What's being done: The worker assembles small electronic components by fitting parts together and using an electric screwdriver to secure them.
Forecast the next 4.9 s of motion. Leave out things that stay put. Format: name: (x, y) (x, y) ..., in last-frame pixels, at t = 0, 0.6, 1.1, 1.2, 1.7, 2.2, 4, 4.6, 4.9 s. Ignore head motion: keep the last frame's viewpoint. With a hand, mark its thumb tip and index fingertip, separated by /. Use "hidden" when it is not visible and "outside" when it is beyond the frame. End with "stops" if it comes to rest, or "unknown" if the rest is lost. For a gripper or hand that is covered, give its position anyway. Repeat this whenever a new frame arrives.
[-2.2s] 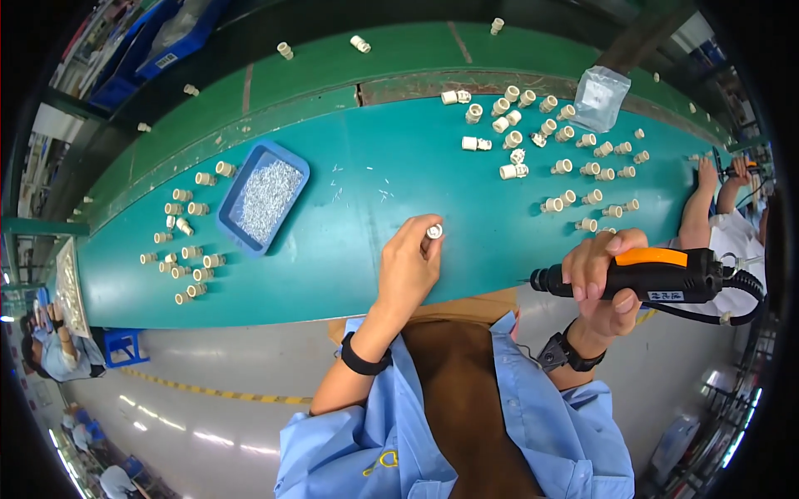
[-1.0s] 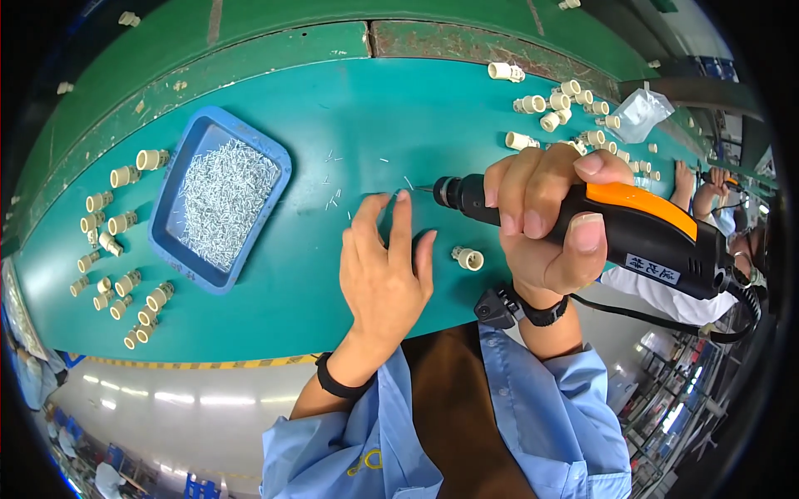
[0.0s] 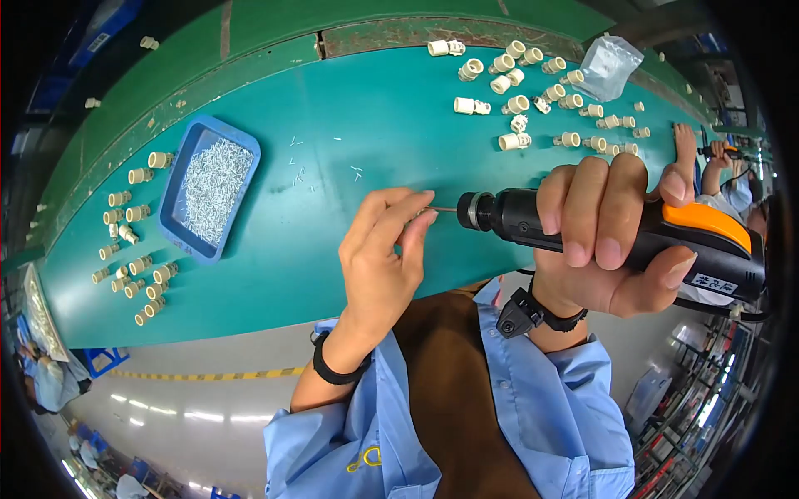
black and orange electric screwdriver: (624, 233) (639, 269) (640, 285) (639, 284) (605, 259) (579, 243) (634, 323) (631, 325) (632, 311)
cream plastic lamp socket: (424, 217) (424, 217) (424, 217) (424, 217) (424, 218) (426, 217) (443, 203) stops
small silver screw: (427, 208) (433, 214) (441, 222) (442, 220) hidden hidden hidden hidden hidden
left hand: (426, 217)/(425, 196) (429, 220)/(433, 209) (431, 229)/(432, 200) (426, 230)/(422, 199) (428, 227)/(424, 207) (427, 225)/(423, 208) (396, 218)/(414, 203) (402, 222)/(423, 208) (438, 251)/(443, 223)
right hand: (688, 293)/(680, 187) (682, 342)/(698, 236) (658, 357)/(677, 252) (656, 355)/(672, 242) (597, 286)/(577, 159) (532, 262)/(517, 161) (665, 403)/(701, 325) (653, 416)/(693, 335) (661, 402)/(700, 316)

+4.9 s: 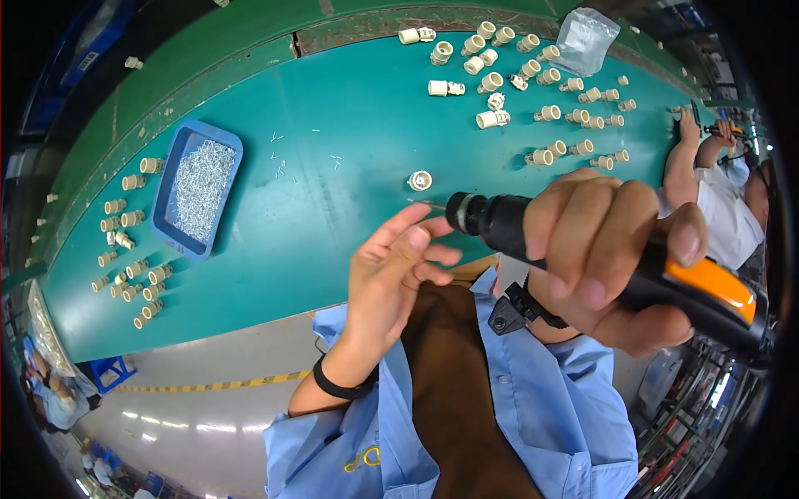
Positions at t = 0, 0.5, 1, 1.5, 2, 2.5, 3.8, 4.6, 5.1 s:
black and orange electric screwdriver: (618, 258) (595, 199) (556, 157) (544, 157) (537, 154) (694, 238) (652, 200) (649, 228) (659, 252)
cream plastic lamp socket: (419, 181) (419, 187) (419, 189) (424, 191) (424, 186) (408, 190) outside stops
cream plastic lamp socket: hidden hidden hidden hidden hidden outside outside (417, 212) (422, 185)
left hand: (417, 229)/(422, 203) (423, 195)/(416, 172) (421, 196)/(414, 177) (425, 202)/(418, 179) (422, 197)/(415, 177) (413, 193)/(405, 179) outside (400, 210)/(398, 196) (420, 192)/(413, 172)
right hand: (670, 366)/(698, 249) (648, 276)/(616, 121) (591, 239)/(545, 102) (579, 237)/(535, 113) (510, 218)/(508, 123) (686, 297)/(680, 208) (633, 233)/(622, 180) (622, 259)/(605, 184) (636, 275)/(625, 194)

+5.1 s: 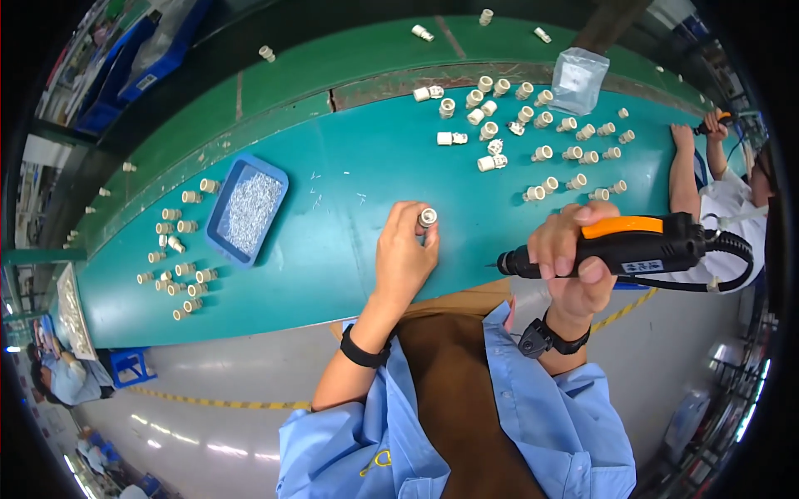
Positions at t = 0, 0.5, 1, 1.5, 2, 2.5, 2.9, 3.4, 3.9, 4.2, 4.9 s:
black and orange electric screwdriver: (612, 249) (508, 187) (407, 147) (402, 152) (459, 141) (540, 169) (546, 192) (551, 208) (535, 208) (532, 210) (536, 204)
small silver screw: hidden hidden (365, 198) (376, 191) (388, 184) (418, 196) (427, 225) (428, 244) (432, 250) (437, 252) (438, 231)
left hand: (430, 227)/(424, 209) (376, 253)/(361, 228) (364, 229)/(349, 208) (393, 230)/(361, 198) (390, 225)/(357, 197) (386, 216)/(375, 195) (419, 232)/(414, 213) (420, 236)/(410, 232) (425, 243)/(413, 238) (431, 248)/(419, 243) (427, 249)/(413, 248)
right hand: (589, 271)/(576, 205) (542, 220)/(517, 104) (385, 147)/(399, 90) (382, 157)/(400, 108) (442, 142)/(452, 89) (533, 170)/(522, 107) (567, 228)/(537, 145) (626, 266)/(596, 154) (597, 273)/(555, 159) (595, 266)/(550, 151) (549, 205)/(519, 123)

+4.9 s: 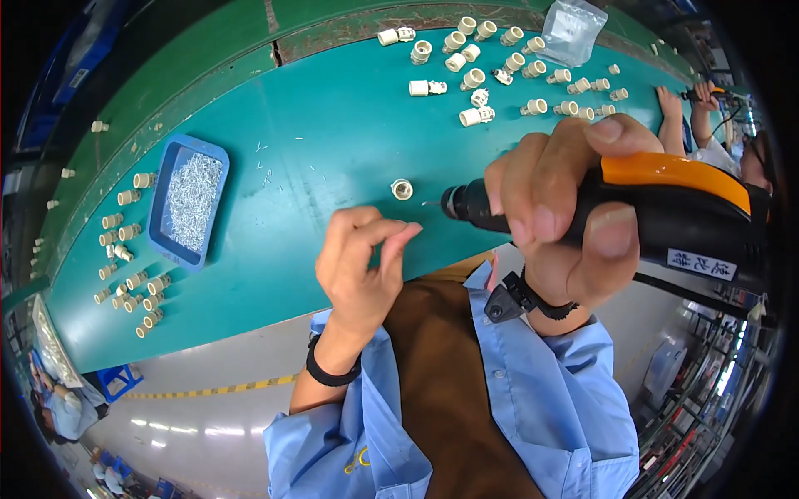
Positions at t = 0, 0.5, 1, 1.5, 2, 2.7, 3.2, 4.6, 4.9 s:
black and orange electric screwdriver: (612, 218) (572, 179) (534, 149) (595, 190) (611, 237) (594, 236) (562, 194) (667, 232) (642, 226)
cream plastic lamp socket: (402, 190) (406, 186) (409, 187) (409, 185) (404, 187) (404, 187) (404, 191) (388, 203) (327, 2)
left hand: (410, 225)/(394, 226) (414, 194)/(398, 202) (412, 195)/(396, 203) (414, 194)/(397, 200) (411, 215)/(393, 216) (423, 221)/(400, 217) (412, 200)/(398, 181) (404, 209)/(389, 187) (338, 1)/(327, 9)
right hand: (637, 229)/(585, 85) (562, 179)/(519, 52) (467, 150)/(462, 81) (673, 242)/(649, 120) (652, 290)/(639, 166) (658, 302)/(637, 173) (596, 263)/(564, 119) (685, 308)/(681, 192) (643, 272)/(625, 196)

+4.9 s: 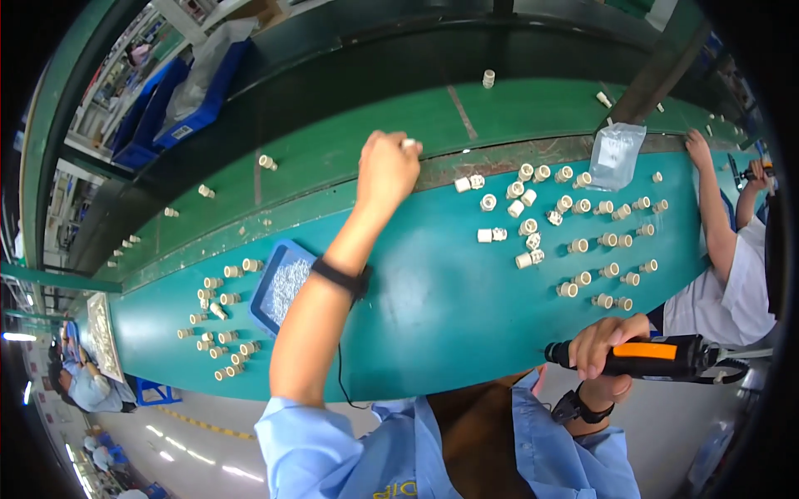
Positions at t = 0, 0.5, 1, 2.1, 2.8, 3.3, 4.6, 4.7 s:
black and orange electric screwdriver: (630, 357) (621, 328) (607, 313) (621, 380) (532, 370) hidden (570, 363) (570, 364)
cream plastic lamp socket: (408, 145) (444, 119) (444, 119) (444, 119) (444, 119) hidden hidden hidden
cream plastic lamp socket: (267, 162) (267, 162) (279, 148) (464, 322) stops
left hand: (417, 145)/(409, 149) (351, 141)/(335, 140) (291, 151)/(289, 153) (464, 323)/(462, 308) (391, 332)/(382, 320) (390, 328)/(382, 317) (450, 326)/(450, 321) (450, 327)/(450, 321)
right hand: (624, 393)/(622, 333) (612, 362)/(607, 309) (600, 332)/(597, 286) (590, 408)/(592, 348) (520, 377)/(515, 314) unknown

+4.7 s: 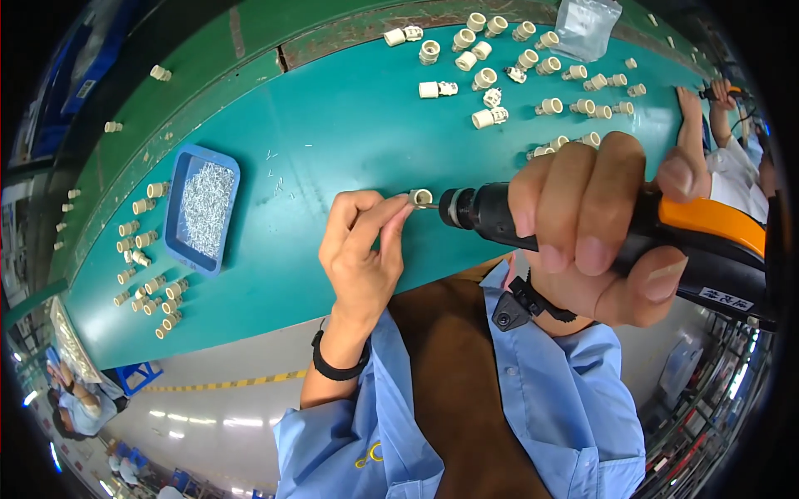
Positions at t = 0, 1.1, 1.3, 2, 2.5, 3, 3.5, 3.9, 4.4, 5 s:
black and orange electric screwdriver: (618, 233) (607, 248) (599, 232) (560, 214) (545, 204) (620, 267) (591, 279) (593, 271) (577, 232) (552, 203)
left hand: (401, 208)/(399, 199) (424, 211)/(411, 216) (429, 206)/(416, 214) (426, 207)/(412, 218) (427, 206)/(415, 217) (418, 216)/(411, 218) (422, 229)/(411, 228) (428, 228)/(417, 226) (427, 211)/(413, 188) (422, 211)/(418, 188)
right hand: (671, 305)/(690, 179) (620, 285)/(613, 146) (570, 233)/(564, 112) (542, 232)/(533, 125) (519, 221)/(505, 114) (629, 300)/(623, 193) (619, 343)/(629, 219) (577, 341)/(627, 229) (601, 279)/(588, 125) (491, 249)/(498, 138)

